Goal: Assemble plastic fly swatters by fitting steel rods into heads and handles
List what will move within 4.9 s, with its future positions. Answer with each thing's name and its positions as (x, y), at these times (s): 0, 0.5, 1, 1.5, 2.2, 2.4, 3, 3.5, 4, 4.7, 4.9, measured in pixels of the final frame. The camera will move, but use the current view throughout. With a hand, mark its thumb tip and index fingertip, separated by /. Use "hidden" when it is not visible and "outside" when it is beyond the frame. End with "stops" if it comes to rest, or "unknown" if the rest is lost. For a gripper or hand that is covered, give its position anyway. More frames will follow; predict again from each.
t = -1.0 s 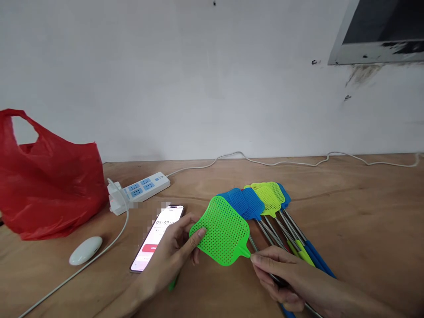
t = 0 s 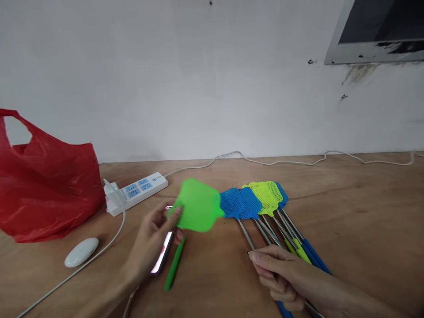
green swatter head: (197, 206) (203, 233) (205, 230) (198, 226) (197, 222) stops
steel rod: (285, 285) (289, 271) (294, 264) (295, 264) (276, 250) (273, 251) (236, 269) (209, 267) (216, 273) stops
left hand: (186, 208)/(186, 209) (190, 212)/(188, 197) (210, 251)/(217, 239) (207, 247)/(211, 234) (206, 247)/(207, 232) (202, 242)/(206, 231) (204, 243)/(205, 230) (205, 260)/(224, 249) (221, 288)/(220, 236) (226, 292)/(219, 239) (226, 291)/(221, 234)
right hand: (248, 250)/(269, 273) (256, 228)/(257, 246) (272, 210)/(288, 239) (277, 214)/(278, 223) (289, 204)/(292, 230) (281, 206)/(275, 229) (254, 243)/(245, 217) (257, 243)/(248, 243) (259, 239)/(252, 242) (258, 243)/(249, 244) (256, 253)/(246, 248)

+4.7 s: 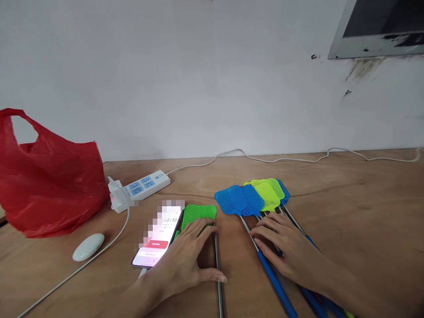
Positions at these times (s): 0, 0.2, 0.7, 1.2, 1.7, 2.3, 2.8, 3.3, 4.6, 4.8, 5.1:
blue swatter head: (231, 200) (231, 200) (231, 200) (231, 200) (231, 200) (231, 200) (226, 202) (257, 158) (324, 202) (330, 189) (319, 182)
steel rod: (250, 234) (250, 234) (250, 234) (250, 234) (250, 234) (250, 234) (255, 232) (270, 207) (266, 225) (262, 213) (269, 216)
blue handle: (276, 284) (276, 284) (276, 284) (276, 284) (276, 284) (276, 284) (296, 280) (286, 264) (220, 239) (211, 233) (193, 230)
left hand: (228, 286)/(220, 235) (228, 285)/(223, 231) (220, 256)/(219, 226) (217, 252)/(218, 231) (217, 252)/(219, 233) (217, 253)/(218, 231) (218, 252)/(218, 230) (217, 252)/(218, 230) (217, 246)/(213, 253) (202, 237)/(193, 261) (192, 234)/(184, 249)
right hand: (259, 239)/(251, 240) (257, 249)/(248, 244) (258, 248)/(258, 253) (277, 222)/(269, 223) (272, 225)/(279, 234) (259, 249)/(271, 250) (268, 245)/(275, 251) (272, 219)/(269, 215) (276, 217)/(266, 225) (289, 203)/(282, 210) (292, 196)/(286, 204)

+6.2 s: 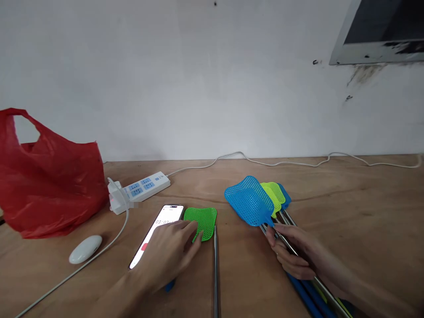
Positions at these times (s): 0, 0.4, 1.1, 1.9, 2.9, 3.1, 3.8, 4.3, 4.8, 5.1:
blue swatter head: (249, 201) (234, 227) (229, 229) (195, 215) (203, 221) (203, 221) (208, 223) stops
steel rod: (308, 269) (313, 284) (308, 288) (303, 280) (304, 273) (303, 272) (288, 267) (264, 250) (276, 246) (280, 251)
left hand: (199, 233)/(190, 246) (194, 232)/(198, 213) (200, 230)/(215, 237) (191, 212)/(189, 206) (208, 249)/(217, 230) (205, 247)/(217, 235) (204, 254)/(211, 249) (208, 265)/(218, 258) (215, 289)/(233, 261) (216, 289)/(233, 260)
right hand: (272, 224)/(273, 247) (269, 247)/(292, 275) (262, 252)/(279, 278) (262, 242)/(277, 271) (272, 222)/(276, 252) (275, 217)/(274, 247) (275, 214)/(275, 240) (278, 213)/(268, 227) (279, 215)/(280, 205) (286, 228)/(291, 213)

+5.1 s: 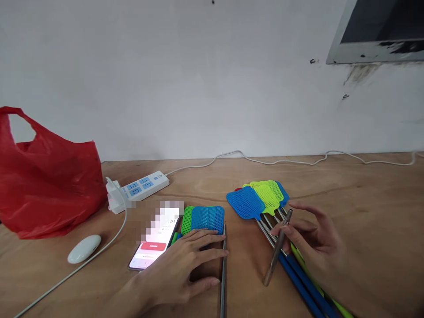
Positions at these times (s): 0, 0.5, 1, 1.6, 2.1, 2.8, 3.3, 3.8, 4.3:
steel rod: (278, 246) (277, 252) (272, 254) (229, 270) stops
blue swatter head: (246, 203) (246, 203) (246, 203) (246, 203) (246, 203) (249, 197) (237, 197) (233, 211) (230, 229)
steel rod: (267, 237) (267, 237) (267, 237) (267, 237) (267, 236) (276, 232) (275, 235) (285, 252) (289, 271)
blue handle: (299, 285) (299, 285) (299, 285) (299, 285) (299, 286) (313, 282) (333, 285) (339, 293) (343, 306)
left hand: (216, 286)/(233, 257) (215, 285)/(234, 258) (217, 285)/(230, 261) (216, 283)/(229, 260) (214, 285)/(236, 265) (219, 282)/(237, 264) (219, 278)/(235, 258) (202, 235)/(207, 215) (207, 236)/(209, 222)
right hand: (284, 225)/(289, 210) (275, 243)/(289, 222) (263, 227)/(260, 201) (263, 234)/(256, 236) (267, 227)/(266, 229) (270, 226)/(264, 217) (265, 225)/(262, 223) (263, 229)/(259, 239) (262, 247)/(272, 270)

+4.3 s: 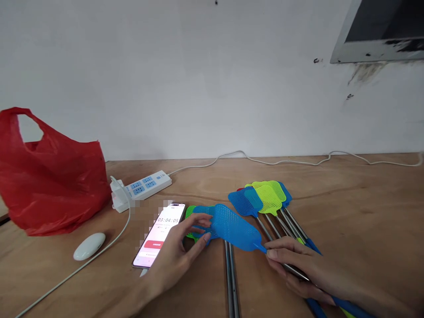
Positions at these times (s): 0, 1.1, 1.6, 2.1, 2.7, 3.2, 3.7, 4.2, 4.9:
blue swatter head: (233, 228) (207, 209) (226, 246) (228, 232) (208, 218) stops
steel rod: (294, 270) (291, 261) (295, 247) (291, 243) (294, 243) (294, 237) (287, 224) (277, 240) (277, 238)
blue handle: (348, 306) (351, 308) (331, 300) (327, 297) (326, 296) (308, 292) (257, 257) (228, 252) (227, 251)
left hand: (210, 234)/(212, 221) (191, 208)/(188, 213) (212, 227)/(211, 228) (218, 239)/(219, 237) (199, 219)/(200, 214) (207, 235)/(214, 228) (209, 240)/(217, 234) (219, 259)/(220, 256) (217, 255)/(215, 266)
right hand: (265, 247)/(275, 270) (262, 237)/(271, 264) (267, 249)/(251, 248) (268, 238)/(249, 235) (272, 217)/(264, 240) (275, 210)/(273, 244) (277, 210)/(275, 226) (269, 237)/(263, 238) (266, 238)/(262, 239)

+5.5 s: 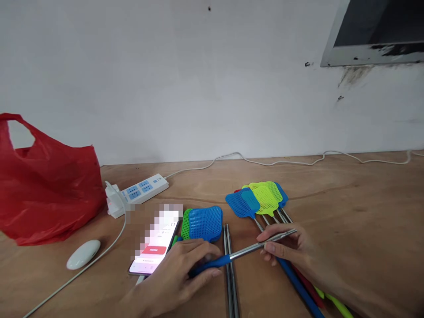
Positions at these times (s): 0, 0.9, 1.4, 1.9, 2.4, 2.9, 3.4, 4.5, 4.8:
steel rod: (264, 244) (274, 228) (270, 235) (270, 241) (274, 254) (267, 260) (254, 272) (236, 272) (236, 272)
blue handle: (209, 266) (182, 255) (184, 253) (179, 269) hidden hidden hidden (188, 240) (188, 240)
left hand: (217, 267)/(221, 263) (190, 241)/(194, 234) (197, 239)/(193, 243) (196, 236)/(184, 253) (201, 241)/(188, 261) (204, 248)/(194, 266) (205, 249)/(196, 267) (209, 263)/(202, 276) (208, 263)/(201, 276)
right hand: (263, 243)/(258, 240) (279, 214)/(280, 218) (275, 212)/(269, 225) (274, 213)/(267, 230) (261, 222)/(263, 238) (256, 240)/(254, 221) (255, 257)/(248, 256) (268, 240)/(263, 236) (269, 238)/(264, 233)

